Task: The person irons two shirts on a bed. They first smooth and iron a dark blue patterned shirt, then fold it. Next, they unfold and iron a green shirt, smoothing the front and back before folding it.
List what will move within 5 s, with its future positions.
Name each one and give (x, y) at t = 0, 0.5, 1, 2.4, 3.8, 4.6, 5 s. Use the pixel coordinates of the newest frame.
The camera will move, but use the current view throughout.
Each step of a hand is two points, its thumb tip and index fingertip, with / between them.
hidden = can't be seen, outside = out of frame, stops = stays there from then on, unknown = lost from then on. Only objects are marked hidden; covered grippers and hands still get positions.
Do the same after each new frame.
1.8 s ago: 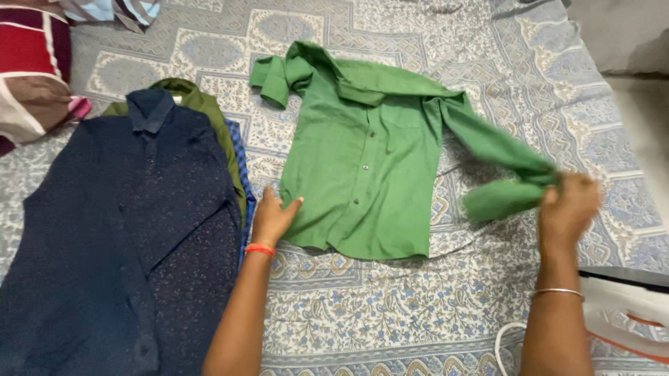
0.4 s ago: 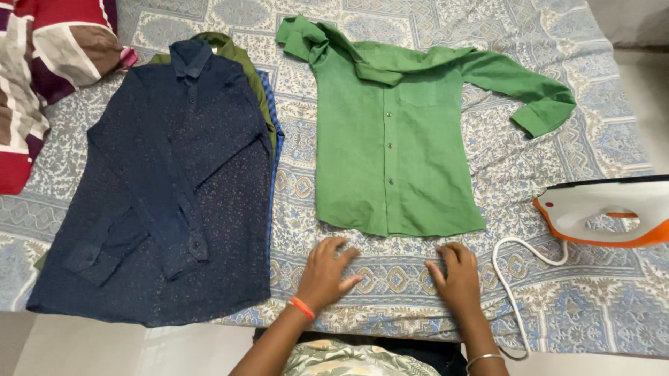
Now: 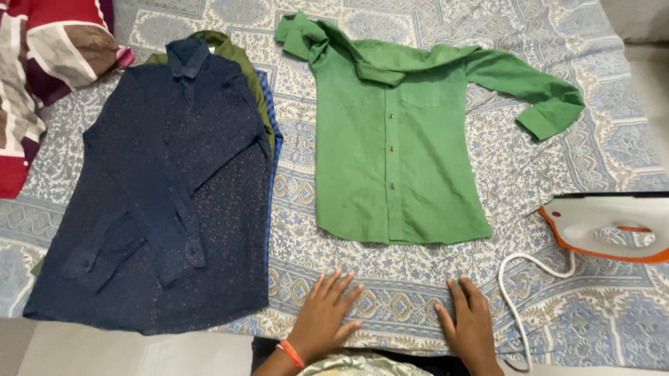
green button-up shirt: (393, 139) (394, 140) (393, 138) (389, 168) (393, 128) (390, 136) (384, 122)
left hand: (358, 318)/(357, 282) (322, 201)/(313, 197) (319, 214)/(309, 207) (366, 270)/(359, 231) (266, 37)/(254, 30) (350, 126)/(345, 119) (335, 118)/(334, 113)
right hand: (439, 307)/(452, 283) (471, 228)/(485, 223) (485, 233)/(500, 230) (400, 270)/(408, 239) (526, 73)/(543, 55) (401, 126)/(420, 110) (453, 109)/(450, 104)

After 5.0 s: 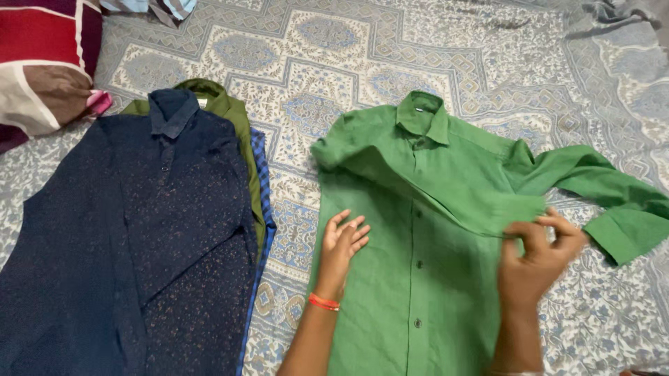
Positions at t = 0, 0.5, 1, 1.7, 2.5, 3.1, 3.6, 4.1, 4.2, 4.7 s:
green button-up shirt: (416, 251) (421, 256) (423, 250) (420, 272) (426, 276) (427, 296) (427, 295) (415, 274) (421, 271) (429, 254)
left hand: (351, 224)/(349, 211) (348, 221)/(347, 210) (344, 219)/(348, 208) (343, 202)/(350, 197) (339, 241)/(326, 219) outside/(283, 347) (355, 326)/(336, 288) (367, 248)/(346, 215) (367, 248)/(349, 215) (368, 241)/(348, 212)
right hand: (509, 239)/(508, 235) (594, 316)/(601, 307) (617, 318)/(643, 296) (468, 361)/(471, 335) outside outside outside (450, 339)/(450, 318) (438, 269)/(435, 257) (393, 151)/(403, 148)

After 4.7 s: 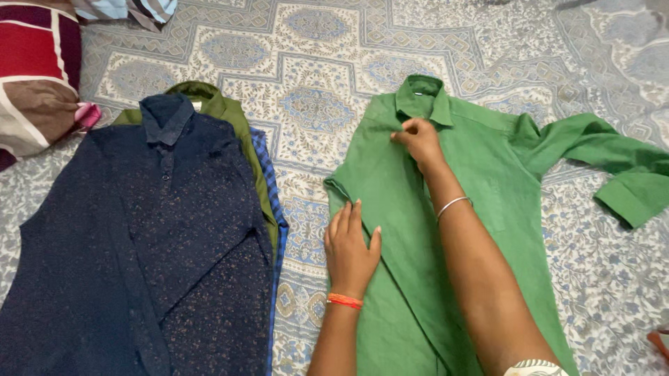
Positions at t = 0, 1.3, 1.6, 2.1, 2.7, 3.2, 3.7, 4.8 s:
green button-up shirt: (439, 238) (422, 262) (427, 257) (418, 262) (413, 246) (421, 248) (420, 242) (428, 267)
left hand: (378, 230)/(356, 202) (391, 243)/(383, 218) (409, 267)/(391, 220) (361, 352)/(361, 348) (399, 360)/(417, 300) outside/(350, 368) outside/(425, 321) outside/(307, 373)
right hand: (392, 139)/(402, 135) (563, 192)/(560, 180) (430, 322)/(422, 314) (471, 290)/(468, 277) (512, 203)/(513, 188) (536, 197)/(531, 192) (472, 167)/(477, 146) outside

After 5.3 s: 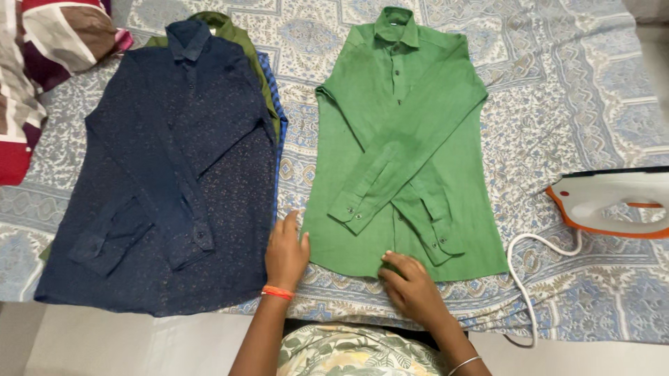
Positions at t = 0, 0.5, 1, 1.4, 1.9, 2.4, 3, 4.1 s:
white and orange iron: (617, 203) (617, 203) (617, 203) (617, 203) (635, 205) (526, 145) (379, 114) (372, 77)
left hand: (309, 234)/(299, 213) (382, 283)/(388, 259) (400, 282)/(396, 277) (396, 244)/(400, 212) (370, 203)/(383, 182) (389, 193)/(390, 166) (400, 196)/(380, 156) (398, 189)/(378, 152)
right hand: (388, 283)/(385, 272) (406, 282)/(408, 264) (411, 283)/(411, 272) (443, 258)/(447, 245) (619, 217)/(665, 219) (526, 146)/(545, 144) (368, 91)/(386, 89) (363, 49)/(380, 44)

